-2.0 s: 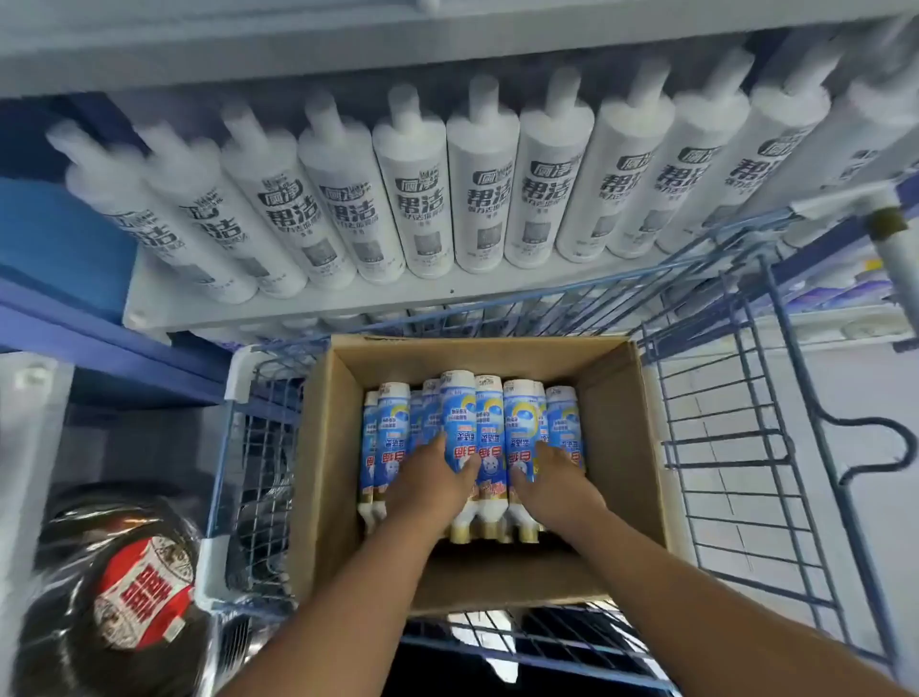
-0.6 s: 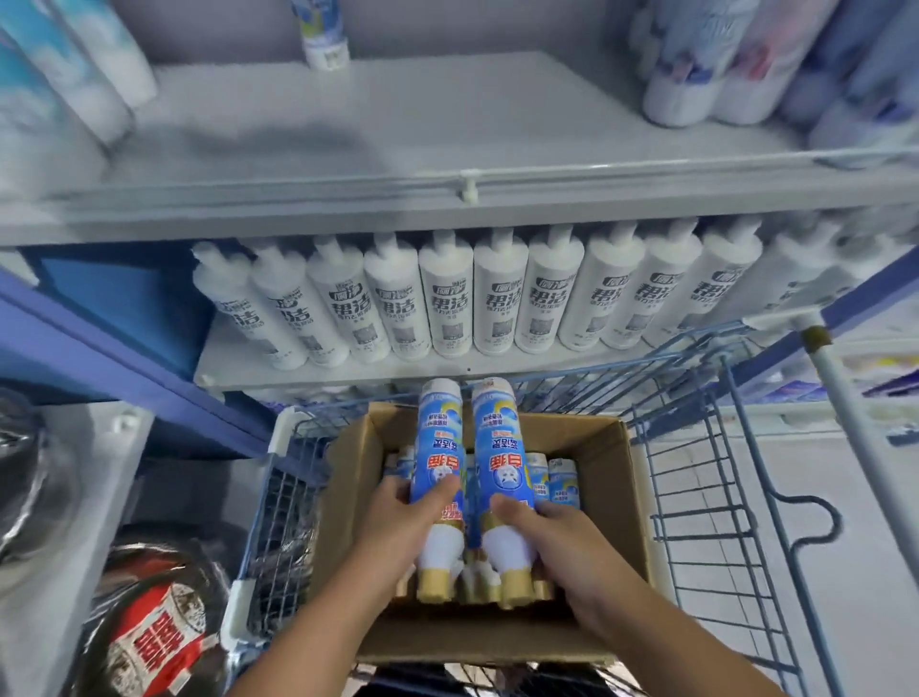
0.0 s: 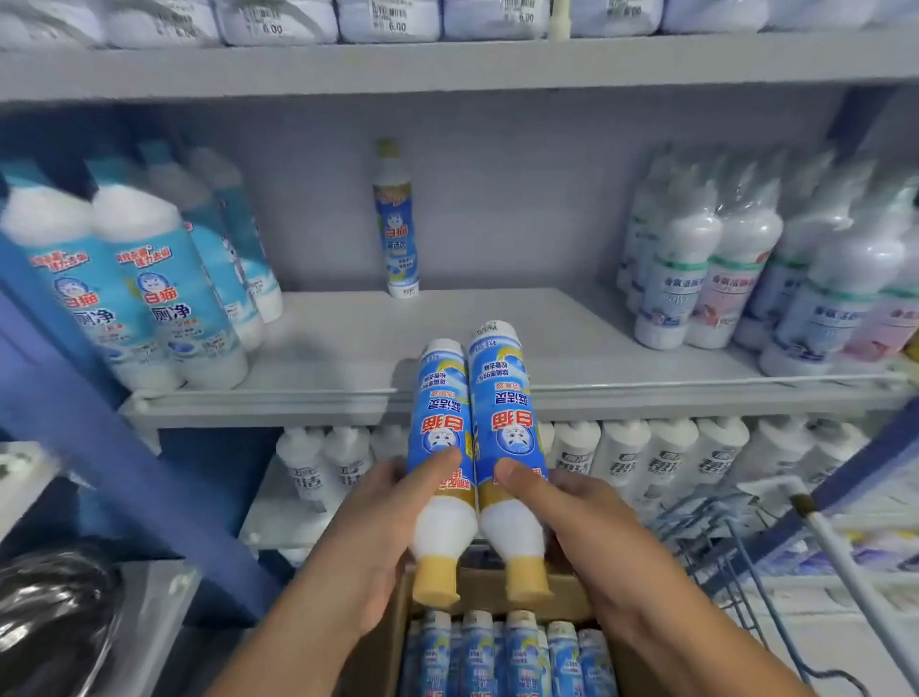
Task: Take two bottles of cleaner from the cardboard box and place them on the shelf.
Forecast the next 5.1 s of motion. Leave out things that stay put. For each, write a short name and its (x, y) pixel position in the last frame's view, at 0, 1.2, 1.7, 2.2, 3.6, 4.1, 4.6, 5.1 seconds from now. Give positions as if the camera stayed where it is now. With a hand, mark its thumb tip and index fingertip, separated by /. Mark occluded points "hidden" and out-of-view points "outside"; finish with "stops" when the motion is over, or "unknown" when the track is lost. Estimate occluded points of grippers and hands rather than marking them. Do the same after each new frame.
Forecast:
blue-label cleaner bottle with gold cap: (441, 460) (415, 371) (416, 370) (412, 306) (427, 280) (434, 269) (440, 257) (433, 238)
blue-label cleaner bottle with gold cap: (507, 453) (465, 369) (464, 370) (465, 306) (475, 284) (482, 270) (485, 257) (475, 240)
left hand: (463, 454)/(453, 462) (416, 399)/(392, 373) (422, 423)/(390, 352) (402, 227)/(388, 260) (416, 325)/(406, 299) (439, 314)/(414, 300) (443, 300)/(416, 288) (439, 278)/(417, 270)
right hand: (496, 470)/(486, 492) (414, 412)/(440, 386) (422, 430)/(447, 357) (434, 225)/(441, 258) (442, 316)/(472, 282) (438, 308)/(470, 288) (451, 295)/(478, 278) (455, 279)/(468, 262)

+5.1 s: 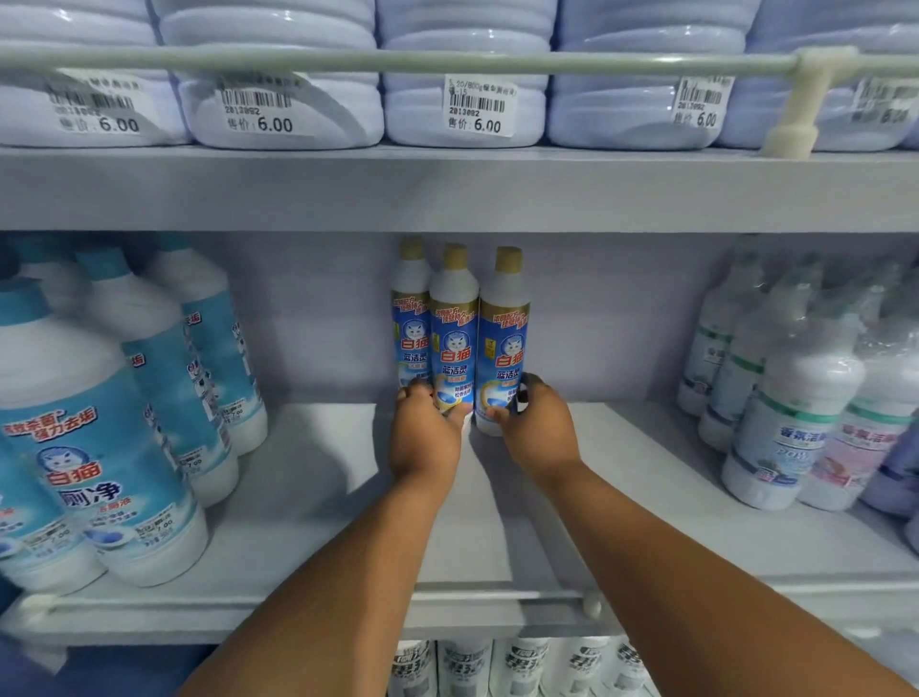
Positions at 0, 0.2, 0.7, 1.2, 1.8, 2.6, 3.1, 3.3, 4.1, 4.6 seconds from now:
left hand: (471, 404)/(442, 391) (472, 400)/(446, 389) (463, 389)/(443, 395) (469, 403)/(453, 404) (535, 556)/(495, 488) outside outside outside outside outside
right hand: (491, 407)/(506, 383) (499, 398)/(518, 383) (501, 388)/(512, 380) (493, 406)/(515, 399) (546, 591)/(570, 513) outside outside outside outside outside

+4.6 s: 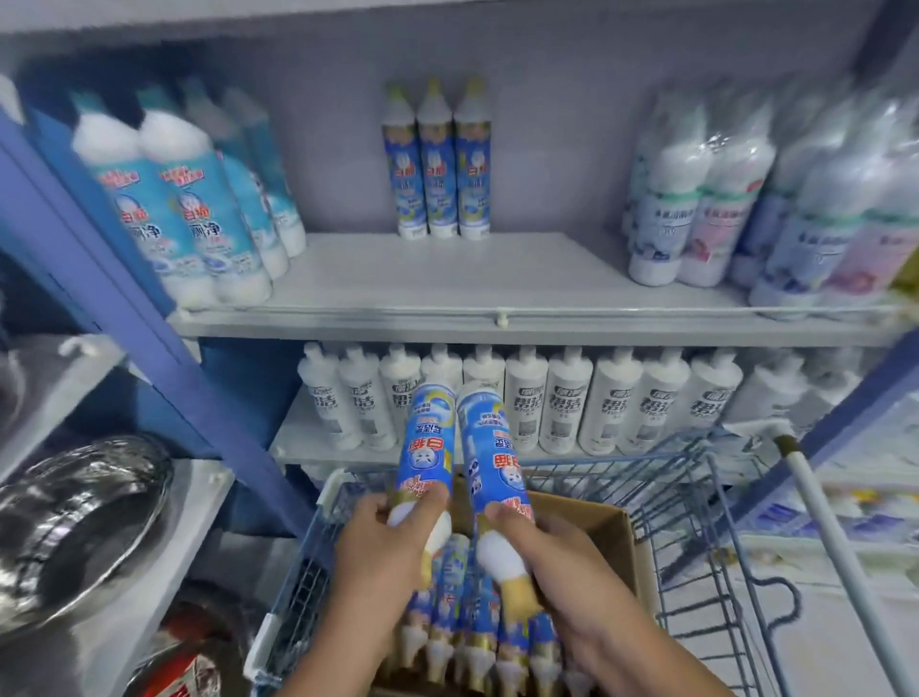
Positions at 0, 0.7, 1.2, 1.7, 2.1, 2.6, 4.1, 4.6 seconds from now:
blue-label cleaner bottle with gold cap: (427, 474) (351, 286) (357, 256) (366, 261) (367, 233) (399, 181) (394, 168) (394, 168)
blue-label cleaner bottle with gold cap: (497, 486) (406, 291) (398, 255) (397, 252) (402, 218) (441, 186) (437, 172) (434, 169)
left hand: (439, 491)/(417, 507) (388, 302)/(389, 331) (386, 275)/(377, 247) (386, 333)/(389, 264) (393, 292)/(392, 237) (406, 116)/(404, 111) (412, 224)/(391, 203) (412, 221)/(389, 202)
right hand: (480, 518)/(482, 529) (415, 310)/(423, 337) (409, 279)/(430, 258) (421, 335)/(437, 261) (414, 276)/(427, 232) (437, 109)/(445, 118) (425, 236)/(451, 219) (421, 230)/(446, 219)

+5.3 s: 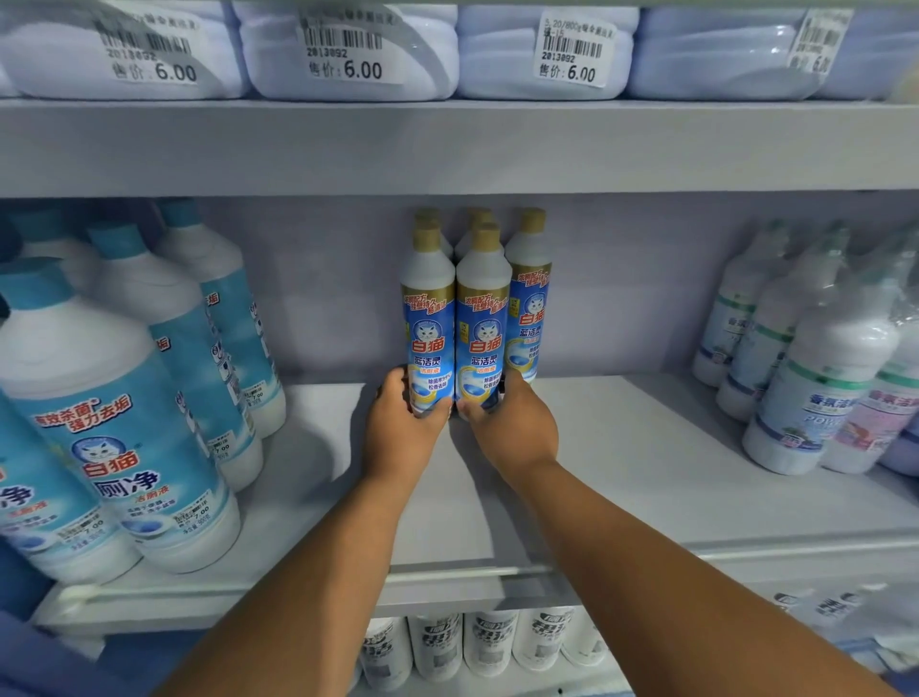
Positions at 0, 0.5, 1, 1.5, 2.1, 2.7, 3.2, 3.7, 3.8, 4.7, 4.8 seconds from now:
left hand: (452, 403)/(424, 380) (442, 422)/(409, 396) (509, 578)/(463, 494) outside outside outside outside outside outside outside outside
right hand: (461, 395)/(492, 372) (476, 422)/(497, 408) (567, 607)/(577, 514) outside outside outside outside outside outside outside outside

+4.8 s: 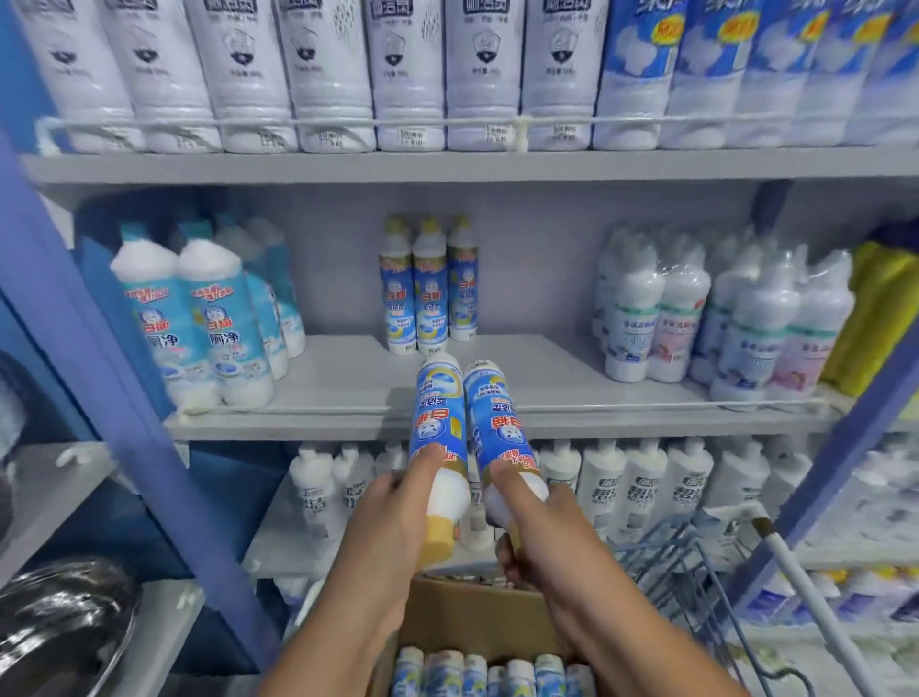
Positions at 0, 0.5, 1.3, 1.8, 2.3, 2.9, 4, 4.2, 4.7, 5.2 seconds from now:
blue-label cleaner bottle with gold cap: (439, 448) (407, 404) (408, 390) (404, 328) (423, 321) (424, 318) (433, 308) (431, 308) (428, 305) (446, 300)
blue-label cleaner bottle with gold cap: (501, 443) (435, 385) (428, 363) (431, 307) (452, 305) (454, 293) (462, 279) (460, 272) (455, 266) (443, 231)
left hand: (449, 446)/(447, 472) (400, 394)/(404, 415) (420, 452)/(406, 376) (413, 310)/(405, 296) (426, 251)/(420, 273) (428, 362)/(422, 330) (442, 359)/(424, 340) (444, 360)/(425, 339) (439, 356)/(422, 334) (445, 354)/(431, 338)
right hand: (497, 462)/(506, 491) (425, 406)/(449, 428) (420, 437)/(450, 368) (427, 321)/(434, 307) (445, 251)/(467, 275) (448, 349)/(460, 317) (457, 340)/(476, 326) (456, 334)/(472, 321) (452, 328)/(469, 318) (438, 342)/(455, 329)

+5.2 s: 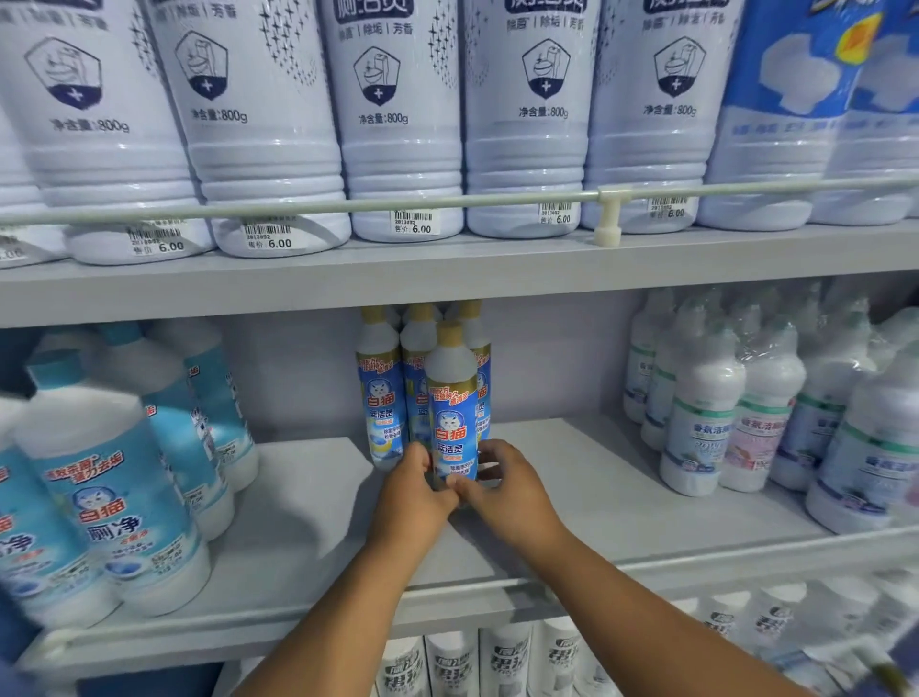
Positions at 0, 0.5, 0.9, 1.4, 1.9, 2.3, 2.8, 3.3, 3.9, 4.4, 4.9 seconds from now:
blue-label cleaner bottle with gold cap: (454, 408) (483, 403) stops
left hand: (458, 487)/(437, 466) (435, 490)/(409, 443) (429, 496)/(401, 451) (434, 503)/(410, 455) (473, 564)/(441, 502) outside/(501, 687) outside outside outside outside outside
right hand: (449, 474)/(468, 446) (473, 461)/(496, 435) (472, 459)/(491, 432) (473, 463)/(489, 441) (510, 570)/(530, 505) outside/(622, 696) outside outside outside outside outside

